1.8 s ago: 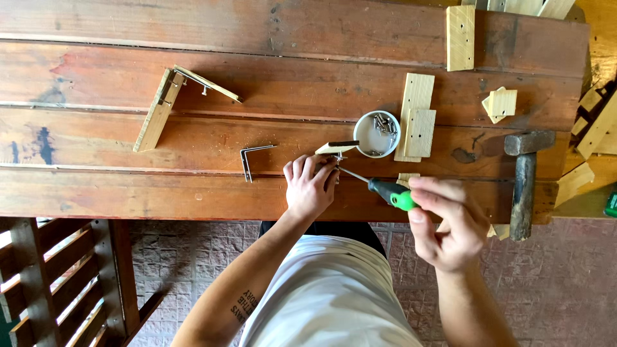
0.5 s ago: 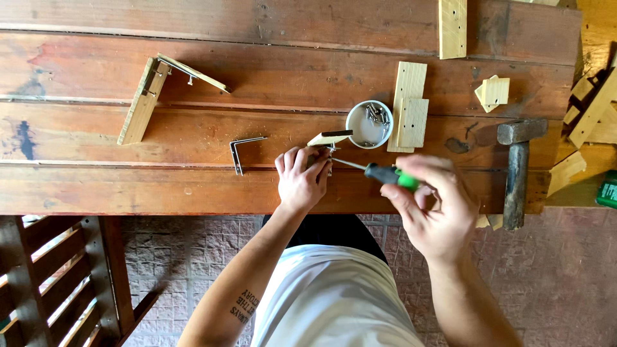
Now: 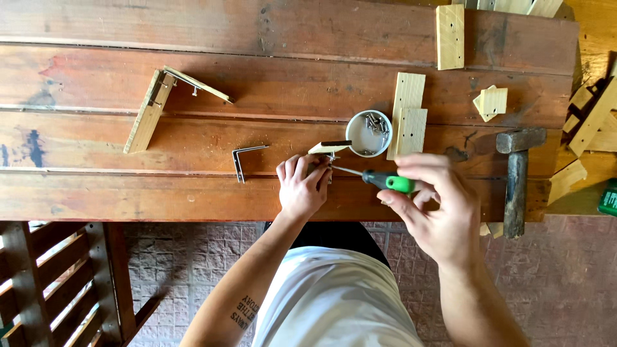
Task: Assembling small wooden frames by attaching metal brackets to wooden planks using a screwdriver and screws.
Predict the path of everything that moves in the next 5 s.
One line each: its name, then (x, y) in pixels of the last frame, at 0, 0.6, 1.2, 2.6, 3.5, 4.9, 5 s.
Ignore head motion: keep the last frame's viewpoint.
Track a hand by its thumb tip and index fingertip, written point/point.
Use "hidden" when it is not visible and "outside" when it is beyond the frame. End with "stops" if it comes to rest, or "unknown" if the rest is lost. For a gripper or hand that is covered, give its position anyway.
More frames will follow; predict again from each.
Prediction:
green and black screwdriver: (374, 177) (370, 176) (401, 157) (339, 139) stops
small L-shaped wooden assembly with bracket: (328, 149) (328, 149) (327, 149) (321, 172) (203, 139) (204, 119) (204, 119)
left hand: (333, 168)/(331, 163) (333, 170)/(332, 160) (336, 165)/(330, 164) (295, 199)/(284, 170) (169, 162)/(166, 149) (375, 176)/(380, 153) (401, 180)/(400, 145)
right hand: (377, 187)/(399, 169) (381, 184)/(394, 166) (417, 190)/(440, 179) (350, 193)/(341, 167) (240, 151)/(234, 143) (385, 156)/(395, 143) (406, 151)/(420, 137)

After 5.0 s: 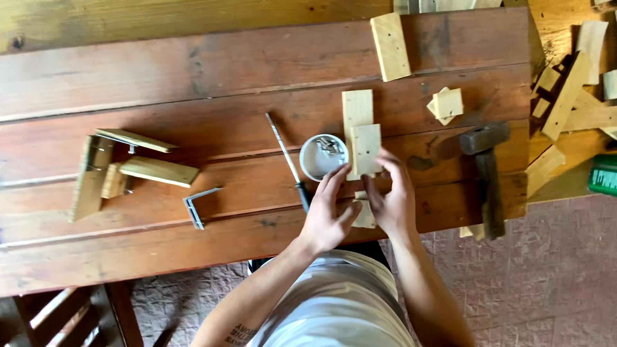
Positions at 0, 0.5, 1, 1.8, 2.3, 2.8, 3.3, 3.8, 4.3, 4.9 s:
short wooden plank with two holes: (366, 149) (367, 151) (308, 187) (296, 194) (290, 197) stops
metal L-bracket: (193, 201) (193, 201) (193, 201) (193, 201) (267, 196) (261, 202) (267, 200) (271, 197) (281, 192) (279, 192)
left hand: (358, 208)/(354, 172) (375, 195)/(357, 160) (303, 232)/(299, 203) (217, 245)/(197, 217) (221, 237)/(209, 208) (260, 213)/(256, 194) (254, 200)/(249, 185) (270, 215)/(270, 198) (282, 206)/(279, 191) (273, 197)/(277, 188)
right hand: (361, 177)/(372, 162) (374, 173)/(382, 159) (319, 218)/(324, 197) (228, 199)/(224, 187) (283, 200)/(284, 196) (281, 216)/(283, 209) (279, 219)/(280, 212) (282, 220)/(280, 212) (324, 185)/(322, 182) (331, 165)/(328, 163)

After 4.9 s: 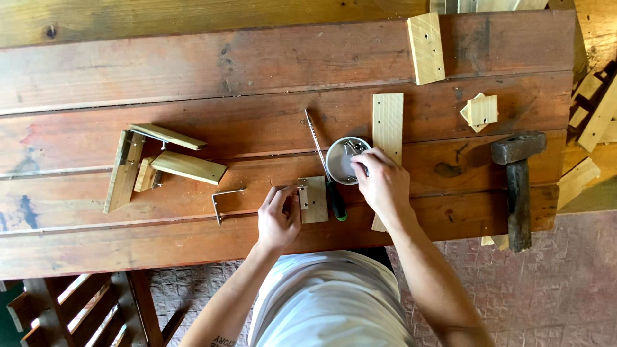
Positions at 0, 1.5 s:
right hand: (355, 166)/(352, 164) (316, 195)/(306, 196)

